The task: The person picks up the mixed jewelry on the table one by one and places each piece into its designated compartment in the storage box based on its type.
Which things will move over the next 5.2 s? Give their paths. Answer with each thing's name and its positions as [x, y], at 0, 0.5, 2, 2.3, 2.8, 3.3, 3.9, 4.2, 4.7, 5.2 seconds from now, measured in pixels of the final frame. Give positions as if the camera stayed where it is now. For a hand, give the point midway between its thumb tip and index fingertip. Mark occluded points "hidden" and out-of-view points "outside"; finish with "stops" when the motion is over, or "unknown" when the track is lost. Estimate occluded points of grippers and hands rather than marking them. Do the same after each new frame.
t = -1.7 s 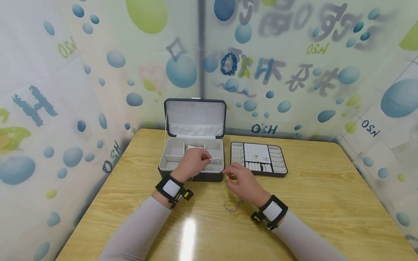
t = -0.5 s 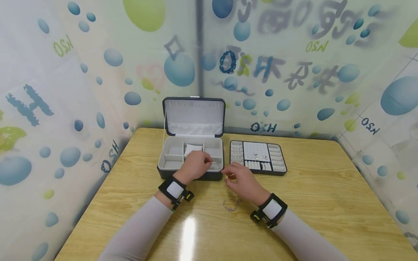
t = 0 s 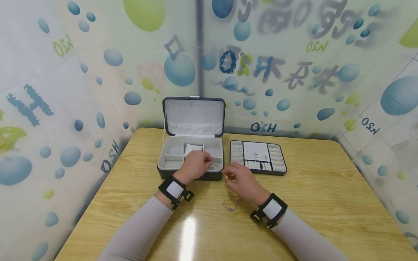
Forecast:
delicate chain bracelet: [231, 206] [231, 206] [231, 205] [237, 201] [241, 188] [236, 181] [235, 180] [234, 178] stops
left hand: [209, 162] [209, 160] [214, 163] [214, 163] [224, 168] [233, 178] [234, 177] [231, 174] [230, 172] [227, 169]
right hand: [220, 177] [225, 182] [234, 195] [238, 188] [242, 176] [238, 171] [237, 170] [238, 167] [238, 168] [241, 165]

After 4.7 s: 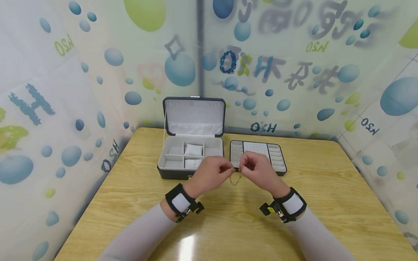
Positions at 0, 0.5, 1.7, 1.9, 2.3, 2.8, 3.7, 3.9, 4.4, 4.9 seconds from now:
delicate chain bracelet: [235, 178] [235, 175] [232, 177] [231, 177] [228, 171] [225, 164] [219, 147] [216, 144] [214, 137] [207, 127]
left hand: [230, 171] [227, 169] [226, 170] [225, 169] [222, 166] [220, 163] [208, 172] [206, 171] stops
right hand: [238, 168] [241, 165] [235, 167] [231, 167] [227, 160] [222, 152] [218, 135] [217, 132] [214, 125] [207, 116]

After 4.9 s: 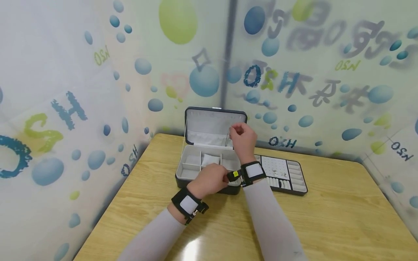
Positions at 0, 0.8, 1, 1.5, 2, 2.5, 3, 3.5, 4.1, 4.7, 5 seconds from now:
delicate chain bracelet: [227, 138] [228, 133] [230, 134] [228, 136] [225, 133] [223, 131] [223, 131] [226, 128] stops
left hand: [223, 184] [214, 142] [213, 139] [213, 142] [211, 148] [210, 150] [209, 150] [209, 148] [210, 143] [212, 141] [199, 136]
right hand: [228, 127] [228, 122] [228, 123] [228, 126] [225, 122] [222, 117] [222, 118] [228, 128] [243, 139] [246, 145] [244, 143]

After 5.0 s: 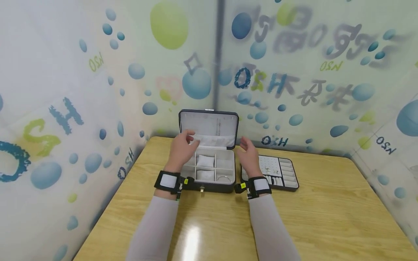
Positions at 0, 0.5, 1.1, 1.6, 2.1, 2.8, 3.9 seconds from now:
left hand: [193, 137] [175, 134] [176, 136] [177, 136] [175, 136] [173, 136] [172, 136]

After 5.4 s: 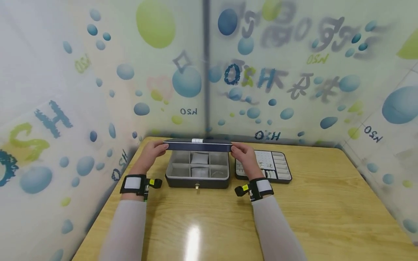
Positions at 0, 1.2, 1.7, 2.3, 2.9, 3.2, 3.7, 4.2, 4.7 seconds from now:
dark jewelry box with hinged lid: [199, 162] [199, 163] [200, 164] [199, 163] [199, 159] [200, 154] [201, 148] [201, 146] [200, 144]
left hand: [165, 145] [167, 154] [168, 158] [168, 156] [165, 141] [164, 139] [167, 139] [168, 140] [166, 137]
right hand: [229, 145] [226, 158] [225, 162] [225, 159] [230, 143] stops

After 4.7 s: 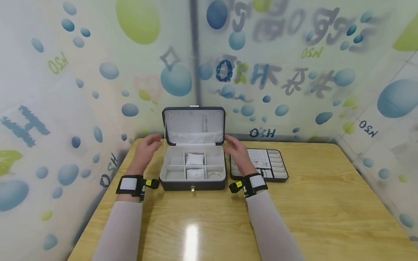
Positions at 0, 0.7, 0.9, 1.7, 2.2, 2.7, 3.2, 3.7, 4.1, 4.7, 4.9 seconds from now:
divided jewelry tray: [259, 165] [259, 165] [259, 165] [259, 165] [259, 165] [258, 163] [255, 161] [257, 158] [261, 154] [261, 148] [261, 147]
left hand: [157, 139] [207, 135] [223, 138] [245, 158] [244, 161] [241, 162] [238, 159] [235, 155] [234, 151] [230, 144] [230, 141]
right hand: [222, 141] [254, 143] [263, 144] [280, 153] [277, 158] [273, 163] [272, 162] [279, 158] [286, 154] [288, 150] [287, 149]

